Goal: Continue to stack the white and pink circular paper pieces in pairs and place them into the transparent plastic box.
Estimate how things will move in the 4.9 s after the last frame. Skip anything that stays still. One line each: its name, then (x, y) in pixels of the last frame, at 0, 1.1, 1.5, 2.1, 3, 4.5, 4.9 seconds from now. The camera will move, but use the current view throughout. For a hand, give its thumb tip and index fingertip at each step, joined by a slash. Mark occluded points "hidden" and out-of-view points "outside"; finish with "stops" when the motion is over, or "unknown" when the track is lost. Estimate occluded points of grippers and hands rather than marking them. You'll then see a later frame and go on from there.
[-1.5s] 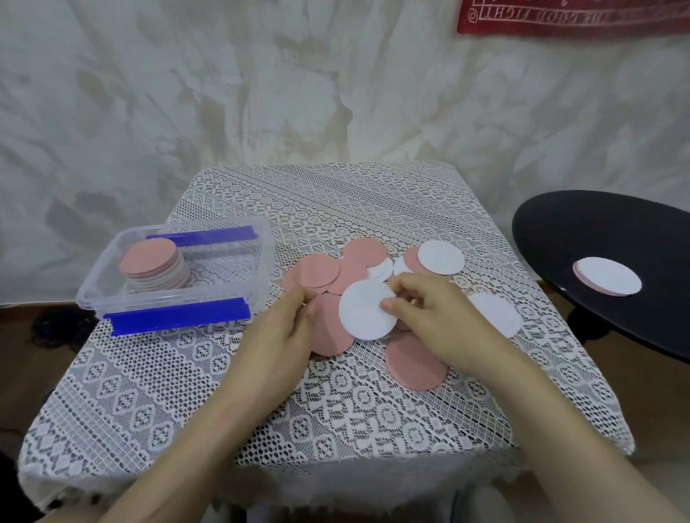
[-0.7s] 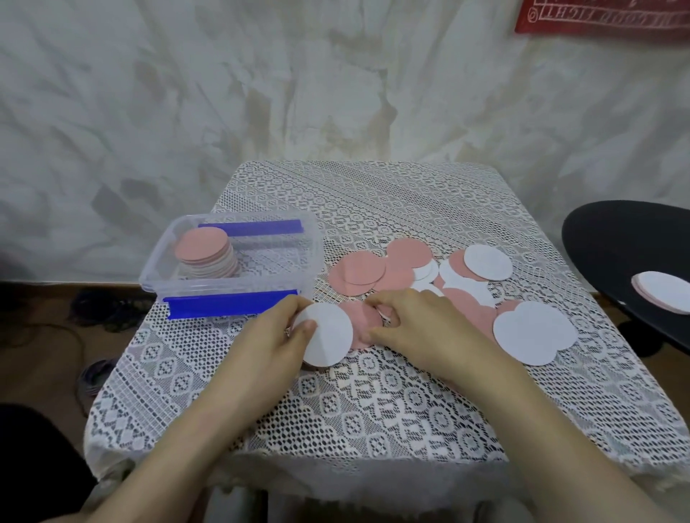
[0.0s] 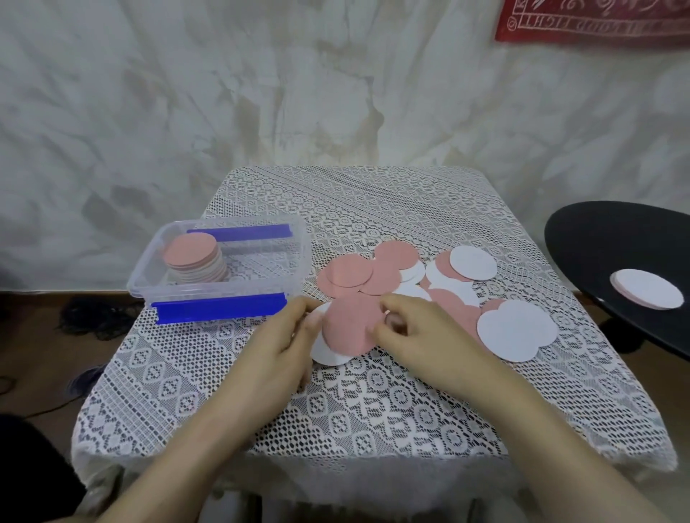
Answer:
pink paper circle: (353, 324) (334, 329) (263, 292) (188, 242) stops
left hand: (318, 314)/(334, 319) (330, 332)/(324, 336) (266, 292)/(266, 284) (150, 252)/(146, 233) (150, 257)/(138, 233) (400, 298)/(389, 275) (398, 300)/(386, 284)
right hand: (371, 325)/(377, 332) (346, 331)/(353, 333) (283, 293)/(288, 298) (208, 240)/(209, 237) (185, 260)/(190, 241) (412, 292)/(418, 281) (408, 299)/(418, 282)

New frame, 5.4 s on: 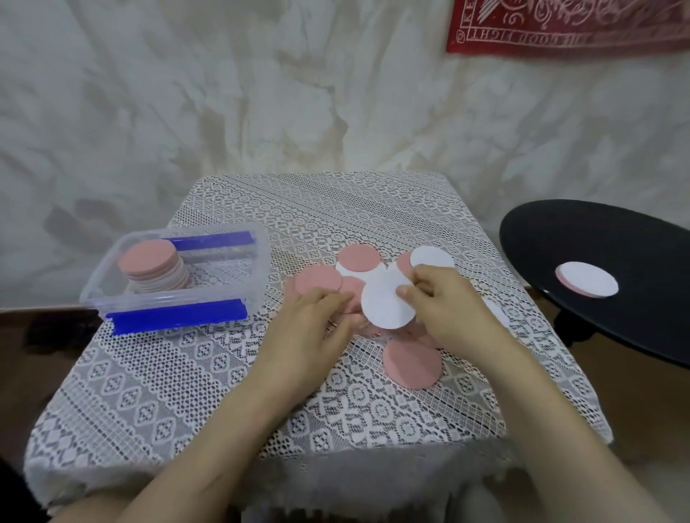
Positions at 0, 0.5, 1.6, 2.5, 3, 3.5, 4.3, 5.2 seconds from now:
white paper circle: (387, 302) (323, 315) (328, 311) hidden hidden hidden hidden hidden
pink paper circle: hidden (355, 294) (366, 296) (311, 314) (309, 314) (302, 331) hidden hidden
pink paper circle: (318, 280) (318, 280) (318, 280) (318, 280) (324, 277) (326, 318) (301, 328) (222, 298)
left hand: (360, 313)/(356, 291) (320, 301)/(317, 305) (310, 304)/(331, 291) (295, 307)/(309, 292) (294, 310)/(313, 299) (296, 307)/(318, 303) (298, 329)/(296, 331) (228, 300)/(223, 305)
right hand: (401, 286)/(404, 300) (351, 288)/(340, 290) (369, 283)/(380, 297) (327, 277)/(339, 271) (331, 275)/(342, 273) (338, 303)/(342, 320) (312, 324)/(321, 333) (243, 293)/(245, 301)

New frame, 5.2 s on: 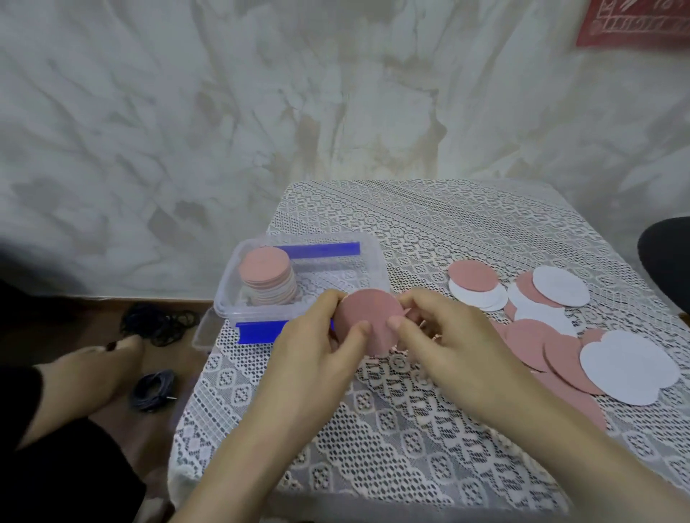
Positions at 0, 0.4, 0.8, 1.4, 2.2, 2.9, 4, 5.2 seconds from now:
pink paper circle: (369, 321) (296, 291) (273, 260) (261, 261) stops
left hand: (370, 323)/(364, 328) (290, 293)/(287, 289) (242, 263)/(231, 241) (245, 272)/(225, 236) (252, 282)/(236, 255) (456, 290)/(421, 236) (496, 351)/(470, 316) (484, 330)/(473, 308)
right hand: (389, 318)/(389, 326) (318, 283)/(312, 282) (288, 253)/(284, 250) (261, 281)/(266, 254) (278, 279)/(277, 249) (466, 298)/(465, 258) (527, 334)/(519, 312) (497, 314)/(497, 322)

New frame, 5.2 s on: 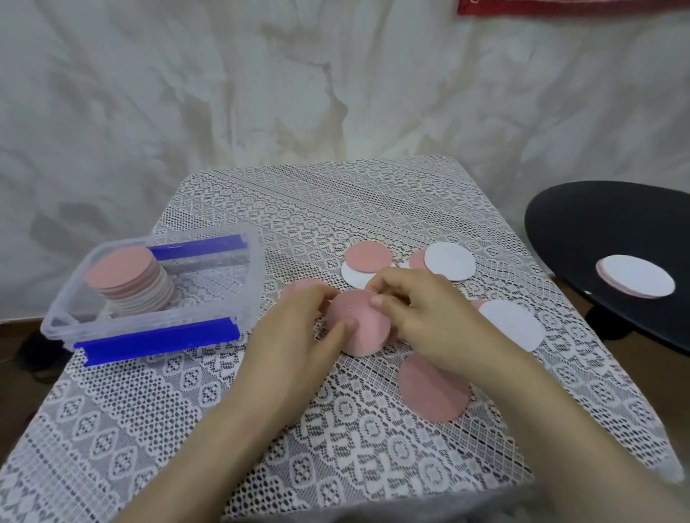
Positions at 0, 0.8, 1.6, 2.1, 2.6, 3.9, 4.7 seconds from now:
pink paper circle: (358, 322) (314, 331) (305, 349) hidden hidden hidden hidden
white paper circle: hidden (361, 327) (334, 338) (293, 343) (294, 342) hidden hidden
pink paper circle: (304, 290) (304, 290) (304, 290) (304, 290) (304, 296) (329, 350) (324, 342)
left hand: (354, 317)/(347, 294) (304, 315)/(309, 323) (309, 318)/(326, 319) (280, 329)/(298, 326) (279, 329)/(299, 321) (327, 346)/(329, 334) (315, 334)/(314, 340)
right hand: (370, 297)/(369, 306) (347, 337)/(361, 299) (344, 321)/(336, 317) (327, 299)/(326, 306) (305, 303)/(324, 284) (344, 337)/(351, 342) (332, 340)/(348, 346)

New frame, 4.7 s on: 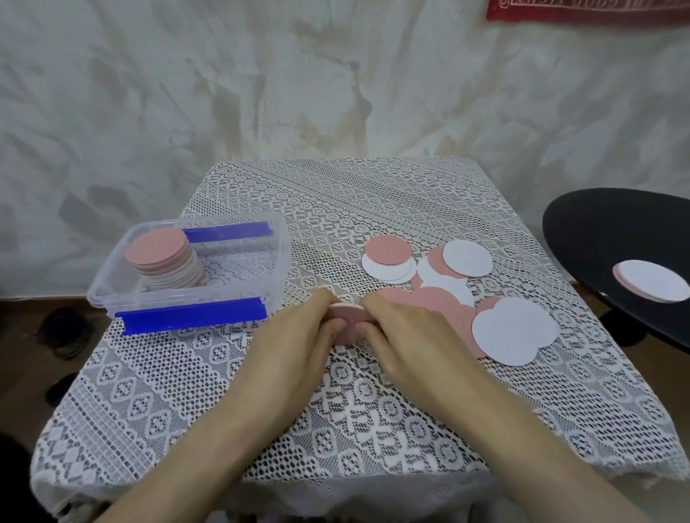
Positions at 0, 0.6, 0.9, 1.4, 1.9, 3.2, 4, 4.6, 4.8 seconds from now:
transparent plastic box with blue latches: (194, 271) (194, 271) (194, 271) (194, 271) (194, 271) (194, 271) (210, 267) (210, 295) (209, 294)
pink paper circle: (348, 324) (302, 324) (261, 322) (202, 299) (154, 246) (251, 283) stops
left hand: (340, 317)/(338, 322) (303, 317)/(299, 318) (265, 315)/(260, 311) (186, 286)/(181, 282) (112, 261)/(107, 236) (115, 264)/(110, 235) (123, 256)/(121, 284) (126, 260)/(108, 256) (123, 254)/(136, 234)
right hand: (355, 324)/(370, 329) (324, 318)/(329, 325) (285, 315)/(278, 308) (230, 291)/(221, 280) (173, 234)/(170, 225) (230, 261)/(238, 263) (221, 258)/(235, 242) (266, 257)/(246, 231) (255, 262)/(253, 246)

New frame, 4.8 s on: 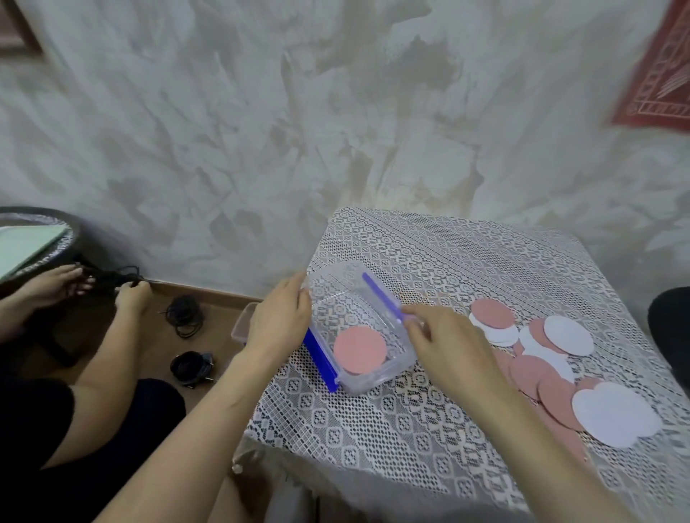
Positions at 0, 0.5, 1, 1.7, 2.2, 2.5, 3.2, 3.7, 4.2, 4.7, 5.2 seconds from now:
transparent plastic box with blue latches: (354, 326) (356, 323) (354, 321) (342, 317) stops
white paper circle: (605, 417) (605, 417) (605, 417) (605, 417) (605, 417) (605, 417) (605, 417) (612, 432) (596, 393) (552, 391) (553, 410)
white paper circle: hidden hidden hidden hidden hidden hidden hidden hidden (588, 416) (585, 405) (580, 403)
left hand: (305, 287)/(308, 271) (308, 303)/(287, 307) (313, 306)/(295, 285) (465, 344)/(436, 308) (534, 390)/(507, 355) (526, 382)/(500, 357) (507, 388)/(487, 349) (543, 413)/(513, 371) (515, 374)/(510, 353) (507, 367)/(493, 380) (500, 379)/(508, 376)
right hand: (408, 315)/(400, 300) (426, 303)/(414, 292) (417, 316)/(419, 291) (493, 351)/(501, 324) (558, 386)/(554, 377) (530, 377)/(541, 357) (523, 357)/(514, 344) (562, 419)/(566, 384) (562, 367)/(567, 374) (558, 376)/(546, 369) (582, 388)/(594, 388)

